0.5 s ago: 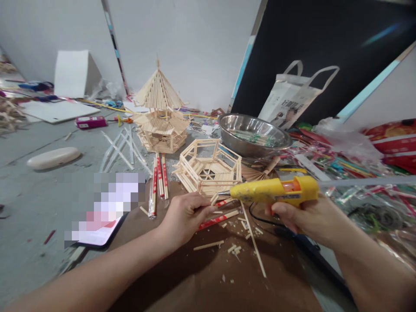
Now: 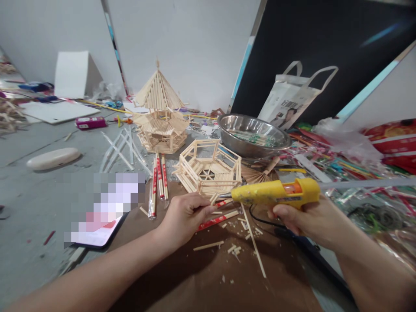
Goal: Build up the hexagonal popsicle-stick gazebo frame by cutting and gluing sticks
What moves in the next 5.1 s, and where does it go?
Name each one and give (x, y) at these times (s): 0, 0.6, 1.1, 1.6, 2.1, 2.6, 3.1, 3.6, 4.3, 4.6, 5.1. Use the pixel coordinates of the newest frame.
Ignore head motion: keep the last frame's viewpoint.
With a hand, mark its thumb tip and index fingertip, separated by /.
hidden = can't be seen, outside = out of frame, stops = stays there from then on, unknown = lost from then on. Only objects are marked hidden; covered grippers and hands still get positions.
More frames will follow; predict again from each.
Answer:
yellow hot glue gun: (278, 192) (298, 176) (272, 181) (285, 180) stops
short wooden stick: (213, 200) (216, 206) (215, 214) (215, 217) (224, 180) (209, 181) stops
left hand: (216, 207)/(214, 214) (217, 209)/(213, 228) (224, 208)/(219, 220) (218, 198)/(220, 205) (224, 222)/(217, 236) (191, 187)/(192, 178) (197, 187)/(195, 180) (198, 186)/(196, 180) (200, 185)/(196, 177) (200, 185)/(196, 176) (204, 188)/(207, 177)
right hand: (270, 206)/(279, 218) (297, 170)/(293, 182) (272, 170)/(283, 181) (214, 214)/(214, 213) (236, 188)/(239, 192) (228, 179)/(232, 182) (225, 180)/(228, 183) (225, 179)/(227, 181) stops

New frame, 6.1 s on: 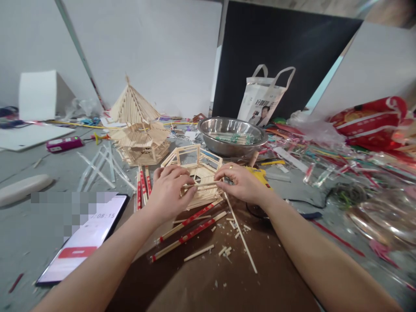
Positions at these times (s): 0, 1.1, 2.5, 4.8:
left hand: (196, 187)/(194, 185) (191, 189)/(190, 187) (192, 188)/(191, 189) (166, 189)/(163, 178)
right hand: (218, 182)/(216, 182) (217, 182)/(216, 183) (216, 183)/(215, 183) (206, 192)/(208, 189)

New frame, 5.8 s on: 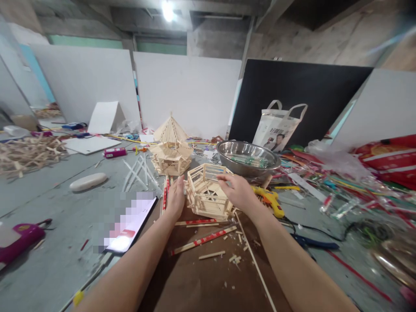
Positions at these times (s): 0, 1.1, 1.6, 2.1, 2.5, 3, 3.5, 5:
right hand: (220, 182)/(215, 179) (226, 203)/(213, 196) (204, 234)/(195, 225) (212, 246)/(209, 246) (239, 223)/(239, 226) (246, 221)/(242, 222) (242, 223)/(239, 222) (245, 241)/(250, 243)

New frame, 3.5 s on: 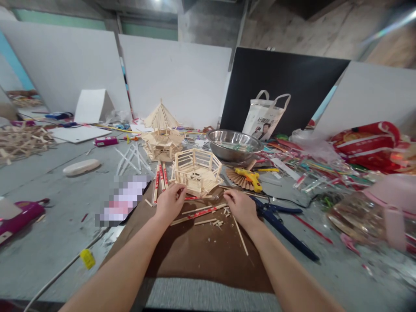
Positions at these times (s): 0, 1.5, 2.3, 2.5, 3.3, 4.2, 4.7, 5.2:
short wooden stick: (194, 211) (194, 211) (194, 211) (198, 208) (195, 176) (188, 172) stops
left hand: (185, 190)/(186, 190) (194, 214)/(192, 213) (183, 202)/(182, 204) (190, 212)/(186, 210) (176, 180)/(177, 177) (179, 185)/(176, 168) (179, 184)/(176, 168) unknown
right hand: (226, 195)/(224, 195) (228, 210)/(232, 212) (219, 200)/(217, 200) (221, 198)/(219, 200) (212, 180)/(210, 179) (197, 174)/(197, 175) (199, 175)/(197, 175) (203, 178)/(202, 174)

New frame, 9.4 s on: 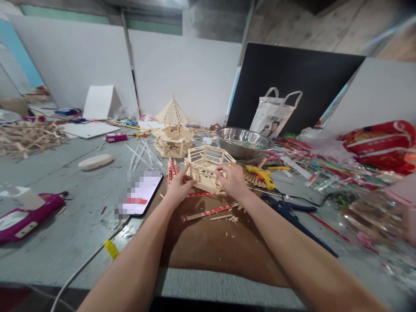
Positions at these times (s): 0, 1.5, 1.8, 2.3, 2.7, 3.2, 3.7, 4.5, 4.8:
short wooden stick: (203, 169) (203, 169) (203, 169) (203, 170) (218, 190) (219, 200) (220, 200) (203, 173) (207, 172)
left hand: (195, 181)/(189, 163) (195, 181)/(189, 163) (194, 181)/(189, 163) (190, 178)/(189, 166) (189, 176)/(190, 174) (215, 203)/(217, 205) (213, 202)/(216, 204) unknown
right hand: (216, 171)/(215, 173) (217, 171)/(213, 171) (217, 172)/(214, 171) (217, 173)/(214, 172) (223, 186)/(220, 186) (228, 198)/(224, 199) (227, 200)/(224, 199) (215, 176)/(214, 172) (221, 176)/(219, 175)

